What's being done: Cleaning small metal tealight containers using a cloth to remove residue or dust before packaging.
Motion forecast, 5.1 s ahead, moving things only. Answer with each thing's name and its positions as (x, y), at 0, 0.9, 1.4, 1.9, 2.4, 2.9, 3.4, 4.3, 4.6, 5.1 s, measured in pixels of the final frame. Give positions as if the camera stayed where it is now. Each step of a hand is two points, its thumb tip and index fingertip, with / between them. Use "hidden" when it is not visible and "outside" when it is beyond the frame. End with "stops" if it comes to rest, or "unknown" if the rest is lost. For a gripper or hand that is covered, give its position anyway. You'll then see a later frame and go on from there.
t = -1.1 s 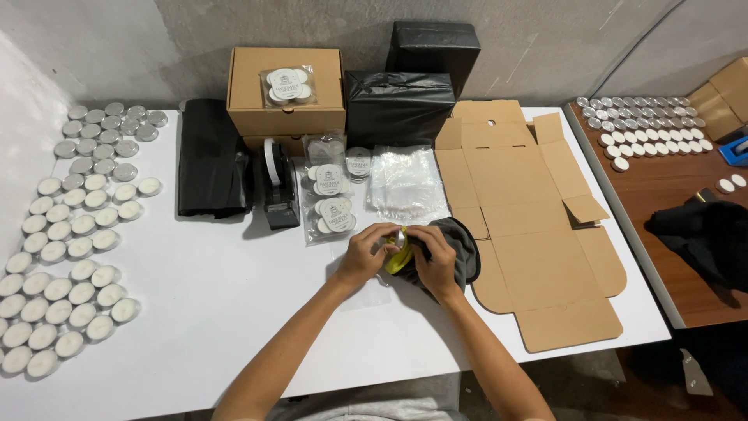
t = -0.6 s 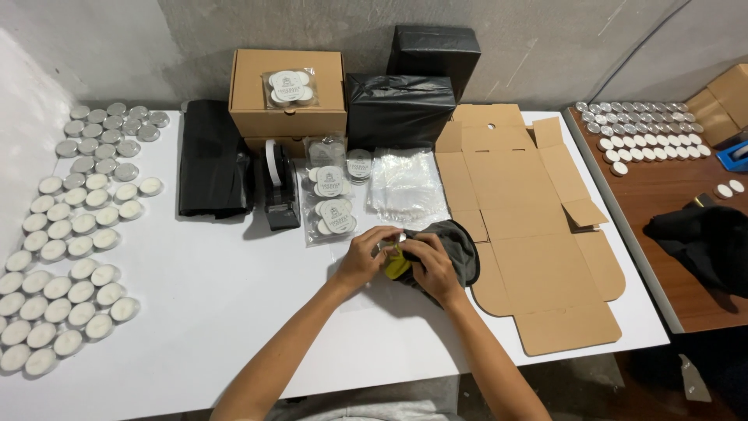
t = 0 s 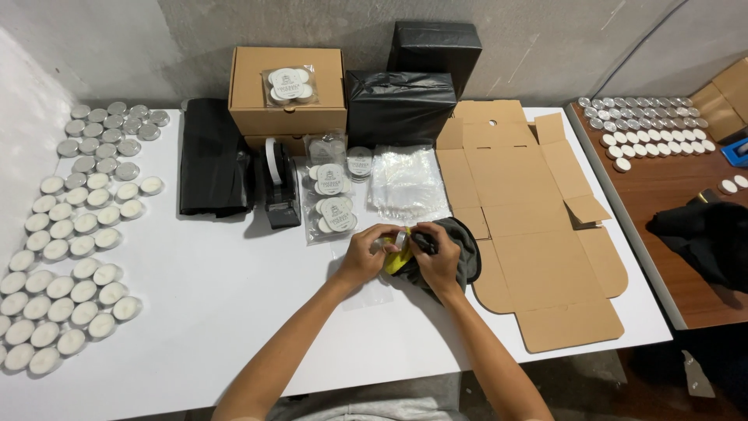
white tealight in metal cup: (399, 239) (399, 237) (393, 234) (387, 239) (399, 238) (393, 234) (400, 238) (371, 272) (377, 277) (378, 277)
left hand: (401, 243)/(403, 230) (396, 243)/(399, 230) (394, 237)/(395, 224) (395, 236)/(393, 223) (396, 242)/(399, 229) (391, 234)/(395, 222) (400, 245)/(401, 230) (367, 284)/(369, 254) (368, 288)/(369, 265) (347, 301)/(342, 298)
right hand: (412, 237)/(417, 224) (403, 244)/(403, 241) (403, 242)/(414, 227) (398, 242)/(401, 232) (407, 234)/(405, 236) (403, 242)/(400, 244) (409, 234)/(407, 228) (375, 281)/(368, 256) (377, 287)/(372, 260) (369, 288)/(369, 266)

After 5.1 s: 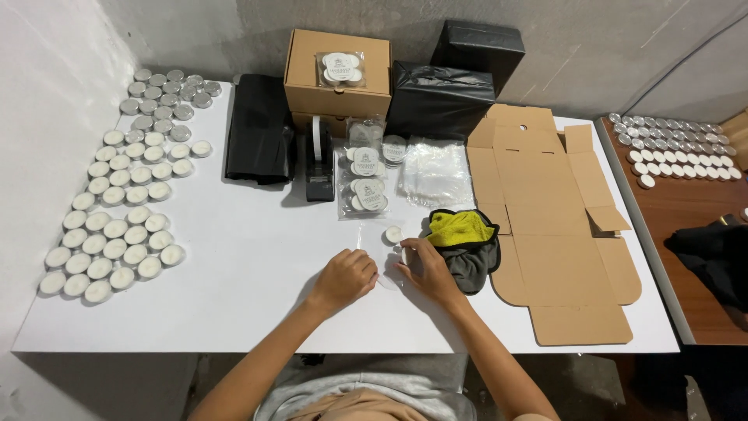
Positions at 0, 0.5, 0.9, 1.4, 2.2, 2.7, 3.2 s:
white tealight in metal cup: (407, 255) (403, 251) (403, 253) (404, 252) (386, 268) (385, 260) (374, 246)
left hand: (374, 274)/(371, 272) (373, 269)/(370, 268) (371, 274)/(371, 272) (366, 273)/(369, 264) (370, 260)/(372, 251) (365, 270)/(369, 257) (362, 269)/(366, 261)
right hand: (398, 264)/(400, 244) (396, 261)/(398, 241) (396, 263)/(397, 242) (397, 261)/(399, 241) (389, 273)/(385, 266) (388, 269)/(390, 264) (380, 279)/(386, 258)

